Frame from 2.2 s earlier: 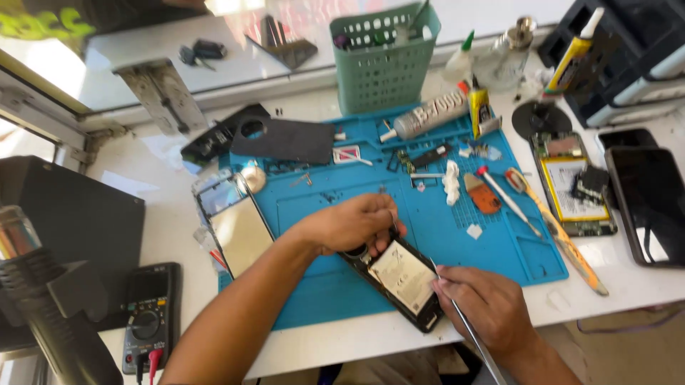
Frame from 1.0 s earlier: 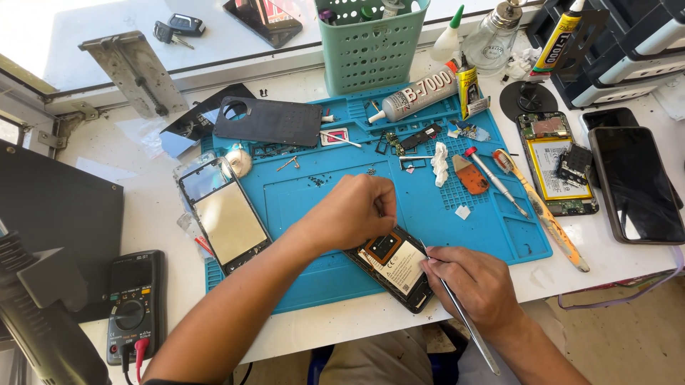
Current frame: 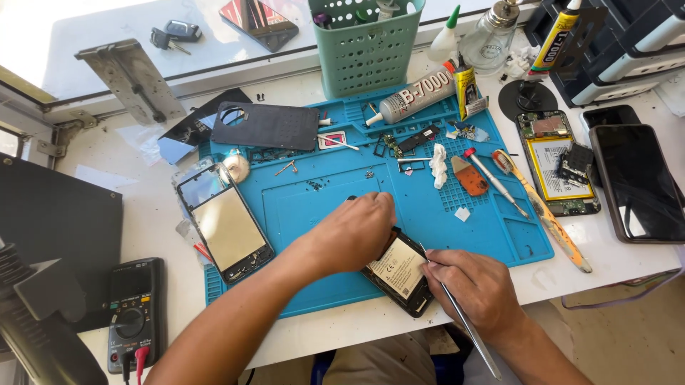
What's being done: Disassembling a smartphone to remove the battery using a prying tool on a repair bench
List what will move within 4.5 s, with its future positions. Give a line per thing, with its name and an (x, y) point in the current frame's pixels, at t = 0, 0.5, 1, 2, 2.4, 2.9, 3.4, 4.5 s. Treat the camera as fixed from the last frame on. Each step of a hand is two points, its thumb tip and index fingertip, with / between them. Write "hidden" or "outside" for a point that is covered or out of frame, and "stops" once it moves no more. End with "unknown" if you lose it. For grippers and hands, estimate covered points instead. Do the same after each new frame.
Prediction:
metal tweezers: (462, 315) (462, 314) (466, 316) (466, 316) (465, 316) (465, 315) (467, 314) (484, 246)
left hand: (389, 229)/(383, 227) (383, 207)/(375, 223) (385, 197)/(382, 219) (355, 147)/(345, 170) (367, 184)/(395, 183) (361, 236)/(350, 232) (378, 230)/(359, 234) (458, 324)/(449, 328)
right hand: (421, 270)/(432, 272) (424, 268)/(435, 275) (429, 267)/(445, 279) (427, 270)/(437, 274) (428, 269)/(441, 277) (427, 268)/(439, 273) (430, 267)/(442, 272) (487, 306)/(460, 298)

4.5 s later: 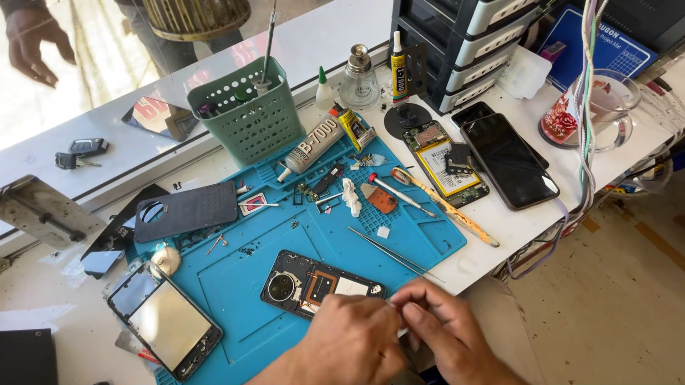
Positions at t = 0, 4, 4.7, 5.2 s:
smartphone with Minions stickers: hidden hidden (292, 193) (305, 176)
left hand: (390, 333)/(384, 340) outside/(452, 374) (438, 364)/(429, 360) (441, 355)/(436, 353)

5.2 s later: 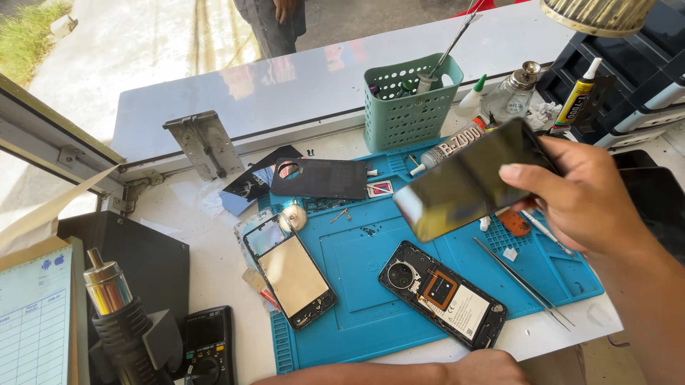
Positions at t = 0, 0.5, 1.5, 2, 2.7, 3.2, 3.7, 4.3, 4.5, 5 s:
smartphone with Minions stickers: (476, 180) (473, 184) (346, 167) (401, 179) outside (624, 84) (605, 81) (615, 79) (646, 65) (626, 70)
yellow and black glue tube with white cap: (576, 102) (576, 102) (576, 102) (576, 102) (583, 75) (478, 141) (432, 169) stops
right hand: (505, 171)/(500, 156) (493, 138)/(477, 141) (375, 160)/(375, 158) (439, 171)/(436, 164) outside (640, 62)/(634, 45) (642, 55)/(631, 27) (600, 53)/(660, 11) (654, 30)/(658, 0) (632, 44)/(640, 9)

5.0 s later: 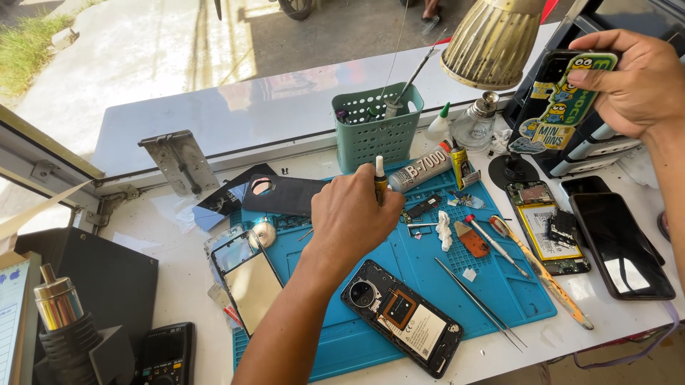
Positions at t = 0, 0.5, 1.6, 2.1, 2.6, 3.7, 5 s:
smartphone with Minions stickers: (563, 102) (560, 108) (546, 108) (556, 102) stops
yellow and black glue tube with white cap: (380, 184) (380, 186) (383, 190) (412, 201) (440, 199) (354, 184) (354, 184)
left hand: (387, 188)/(370, 202) (386, 193)/(370, 203) (389, 195)/(372, 208) (424, 200)/(403, 216) (475, 285)/(453, 290) outside/(552, 382) (439, 276)/(424, 274)
right hand: (570, 77)/(575, 47) (563, 92)/(559, 59) (563, 85)/(557, 58) (505, 135)/(504, 109) (441, 216)/(436, 201) (517, 301)/(492, 313) outside

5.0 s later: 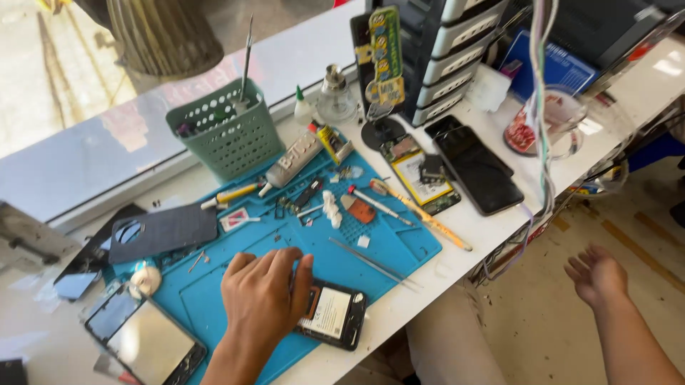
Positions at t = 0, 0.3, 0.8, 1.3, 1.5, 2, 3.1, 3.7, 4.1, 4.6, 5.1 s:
left hand: (313, 262)/(304, 264) (316, 272)/(307, 257) (278, 261)/(279, 255) (299, 276)/(295, 275) (301, 273)/(292, 278) (305, 268)/(293, 275) (277, 268)/(285, 263) (289, 286)/(285, 285) (296, 286)/(283, 283) (300, 276)/(283, 281) (299, 276)/(285, 281)
right hand: (592, 250)/(596, 263) (516, 280)/(511, 274) (485, 302)/(482, 294) (451, 296)/(450, 299) (421, 280)/(424, 273) (366, 306)/(370, 261) (334, 337)/(327, 291) (331, 336)/(322, 294) (331, 338)/(324, 295) (330, 338)/(323, 297) (330, 339)/(321, 301)

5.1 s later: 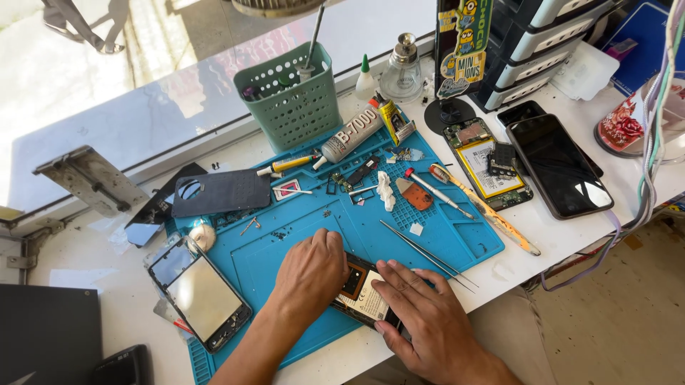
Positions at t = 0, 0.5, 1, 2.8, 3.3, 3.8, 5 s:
metal tweezers: (427, 255) (427, 255) (427, 255) (427, 255) (427, 255) (427, 255) (448, 268)
left hand: (348, 253)/(333, 255) (337, 245)/(328, 254) (333, 243)/(329, 244) (333, 235)/(336, 221) (336, 236)/(337, 216) (329, 232)/(329, 215) (314, 227)/(295, 229)
right hand: (378, 320)/(371, 281) (379, 321)/(369, 278) (377, 321)/(369, 280) outside (638, 293)/(636, 290) (622, 275)/(621, 270) (419, 277)/(429, 272)

